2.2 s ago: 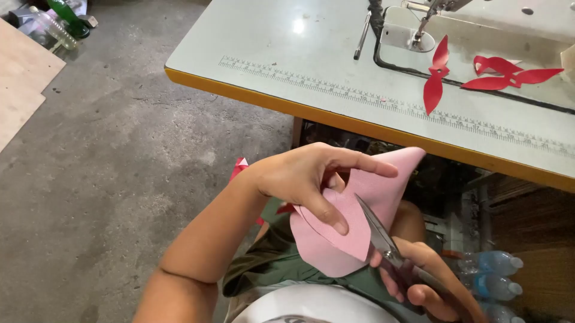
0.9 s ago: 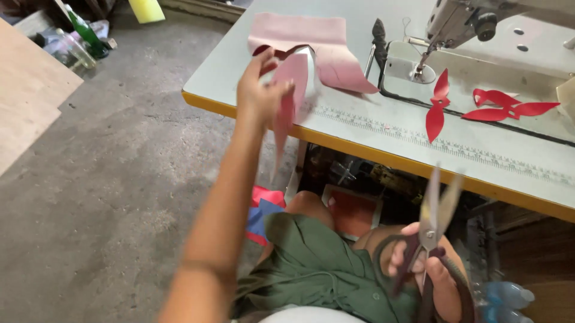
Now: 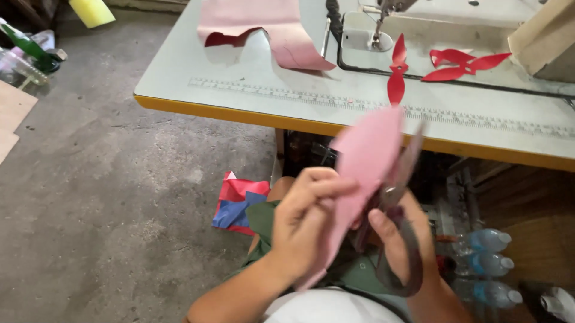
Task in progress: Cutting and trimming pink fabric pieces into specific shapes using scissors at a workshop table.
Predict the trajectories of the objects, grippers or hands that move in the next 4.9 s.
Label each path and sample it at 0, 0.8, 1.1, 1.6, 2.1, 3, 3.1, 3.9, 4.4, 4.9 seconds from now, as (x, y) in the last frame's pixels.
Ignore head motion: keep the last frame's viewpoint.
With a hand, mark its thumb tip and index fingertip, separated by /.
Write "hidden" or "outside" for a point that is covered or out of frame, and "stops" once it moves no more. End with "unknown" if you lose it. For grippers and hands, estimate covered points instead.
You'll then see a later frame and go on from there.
large scissors with dark handles: (388, 197) (363, 247) (363, 247) (363, 244) (364, 246) (362, 239) (363, 238) (366, 234) (373, 223) (388, 213)
pink and red bow-shaped fabric piece: (359, 175) (324, 162) (331, 177) (330, 178) (333, 181) (338, 185) (338, 185) (342, 180) (348, 184) (362, 195)
left hand: (329, 198)/(351, 189) (322, 202)/(317, 172) (338, 209)/(321, 173) (337, 209)/(320, 172) (339, 215)/(322, 176) (340, 209)/(324, 180) (343, 207)/(323, 181) (343, 204)/(328, 173) (347, 211)/(337, 177) (354, 226)/(352, 186)
right hand: (374, 213)/(372, 190) (361, 284)/(341, 240) (360, 279)/(348, 263) (370, 291)/(371, 233) (369, 292)/(374, 233) (366, 277)/(342, 246) (368, 277)/(340, 243) (365, 265)/(341, 237) (372, 255)/(356, 229) (384, 251)/(372, 209)

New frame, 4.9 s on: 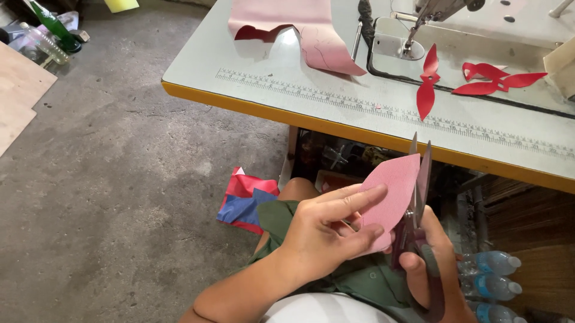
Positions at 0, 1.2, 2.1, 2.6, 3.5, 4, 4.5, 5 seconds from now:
large scissors with dark handles: (411, 220) (413, 195) (368, 242) (366, 247) (375, 246) (371, 254) (369, 253) (388, 244)
pink and red bow-shaped fabric piece: (388, 199) (406, 255) (345, 172) (329, 164) (356, 184) (348, 186) (342, 187) (382, 187)
left hand: (377, 229)/(380, 189) (382, 260)/(409, 228) (351, 191)/(336, 156) (333, 181)/(297, 131) (352, 220)/(354, 152) (326, 228)/(353, 159) (341, 196)/(340, 145) (387, 202)/(370, 159)
right hand: (408, 257)/(392, 215) (410, 203)/(397, 189) (365, 275)/(348, 234) (362, 270)/(349, 248) (376, 284)/(360, 259) (366, 289)/(353, 257) (364, 289)/(358, 277) (394, 269)/(362, 246)

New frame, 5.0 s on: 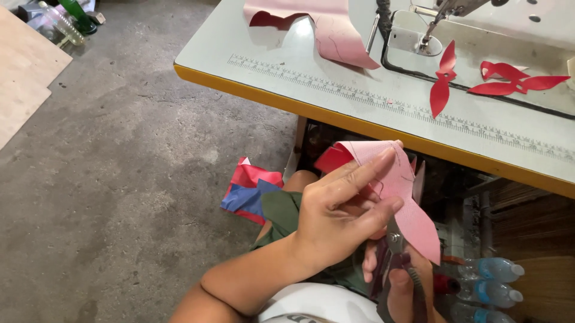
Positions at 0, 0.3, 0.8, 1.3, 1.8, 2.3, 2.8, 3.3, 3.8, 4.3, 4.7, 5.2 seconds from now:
large scissors with dark handles: (395, 242) (388, 248) (393, 248) (395, 257) (408, 258) (408, 256) (398, 245) (393, 245) (396, 242) (409, 229) (463, 224) (377, 236)
pink and red bow-shaped fabric piece: (394, 184) (381, 180) (372, 195) (377, 180) (398, 194) (396, 188) (386, 175) (386, 184) (365, 220) (384, 208) (386, 249) (346, 151)
left hand: (397, 199)/(384, 155) (382, 186)/(373, 143) (367, 216)/(384, 136) (375, 221)/(392, 146) (400, 221)/(390, 153) (392, 215)/(389, 146) (381, 235)/(385, 153) (372, 199)/(378, 146) (360, 216)/(378, 138) (378, 193)/(372, 130) (362, 269)/(397, 241) (361, 172)/(362, 140)
right hand: (401, 267)/(368, 242) (391, 281)/(363, 236) (398, 303)/(400, 234) (397, 299)/(371, 254) (409, 293)/(372, 220) (412, 291)/(371, 262) (403, 291)/(375, 242) (398, 286)/(371, 244) (399, 270)/(373, 242) (371, 244)/(383, 219) (427, 245)/(434, 217) (377, 266)/(355, 222)

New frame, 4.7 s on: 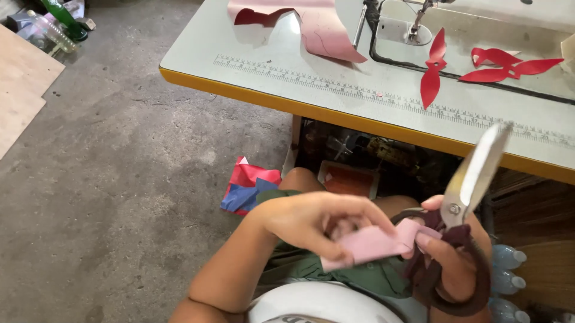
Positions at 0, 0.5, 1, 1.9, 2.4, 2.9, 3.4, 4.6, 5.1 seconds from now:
large scissors with dark handles: (454, 214) (369, 229) (371, 239) (370, 240) (379, 241) (373, 243) (371, 244) (389, 227) (461, 188)
pink and red bow-shaped fabric piece: (377, 242) (330, 146) (336, 163) (333, 157) (361, 168) (351, 173) (339, 159) (386, 178) (394, 218)
left hand: (352, 263)/(388, 234) (346, 166)/(345, 134) (358, 181)/(340, 134) (349, 186)/(324, 117) (367, 219)/(364, 139) (337, 223)/(356, 138) (337, 187)/(341, 147) (385, 197)/(357, 155) (382, 209)/(407, 200)
right hand: (419, 236)/(426, 207) (368, 259)/(348, 216) (373, 280)/(347, 222) (372, 284)/(347, 235) (386, 281)/(357, 243) (373, 282)/(355, 244) (369, 284)/(354, 246) (408, 268)/(357, 262) (415, 204)/(436, 176)

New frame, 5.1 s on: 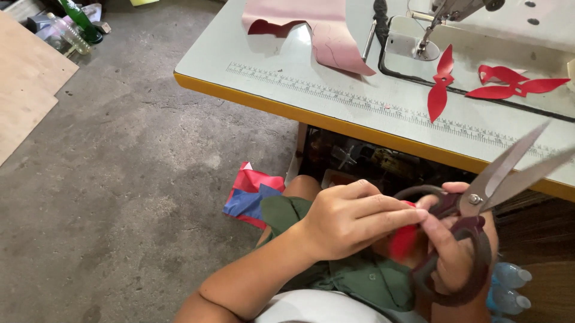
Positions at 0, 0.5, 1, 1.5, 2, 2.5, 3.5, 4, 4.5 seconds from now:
large scissors with dark handles: (473, 202) (475, 217) (491, 232) (491, 228) (464, 214) (386, 227) (395, 232) (425, 225) (465, 248)
pink and red bow-shaped fabric piece: (406, 229) (409, 234) (413, 242) (409, 247) (397, 215) (352, 160) (378, 190) (420, 208) (443, 80)
left hand: (396, 220)/(422, 212) (404, 239)/(422, 231) (414, 245)/(415, 224) (417, 238)/(415, 232) (397, 205)/(403, 218) (375, 184)/(370, 181) (386, 200)/(376, 193) (419, 217)/(403, 220) (416, 23)/outside
right hand: (426, 216)/(447, 189) (420, 235)/(447, 203) (428, 243)/(466, 212) (430, 242)/(462, 213) (408, 220)/(440, 201) (377, 251)/(367, 216) (389, 255)/(374, 228) (426, 245)/(392, 231) (469, 267)/(434, 233)

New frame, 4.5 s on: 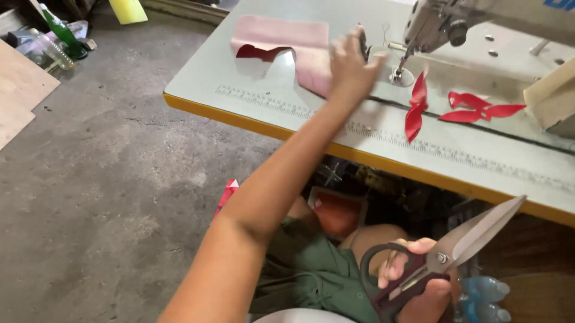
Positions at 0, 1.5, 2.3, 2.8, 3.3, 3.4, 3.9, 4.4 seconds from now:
large scissors with dark handles: (440, 260) (363, 236) (353, 242) (363, 246) (370, 248) (363, 249) (356, 245) (357, 249)
large pink and red fabric sheet: (293, 43) (313, 51) (333, 141) (345, 174) (355, 174) (348, 169) (331, 158) (336, 168)
left hand: (389, 53)/(360, 29) (332, 59)/(326, 60) (329, 177)/(297, 112) (345, 217)/(333, 149) (349, 238)/(331, 153) (317, 186)/(328, 150) (328, 199)/(316, 150) (326, 200)/(316, 147)
right hand: (444, 278)/(412, 247) (354, 250)/(345, 234) (350, 280)/(336, 241) (359, 274)/(343, 246) (369, 263)/(350, 249) (360, 269)/(351, 266) (356, 275)/(345, 264) (351, 277)/(347, 273)

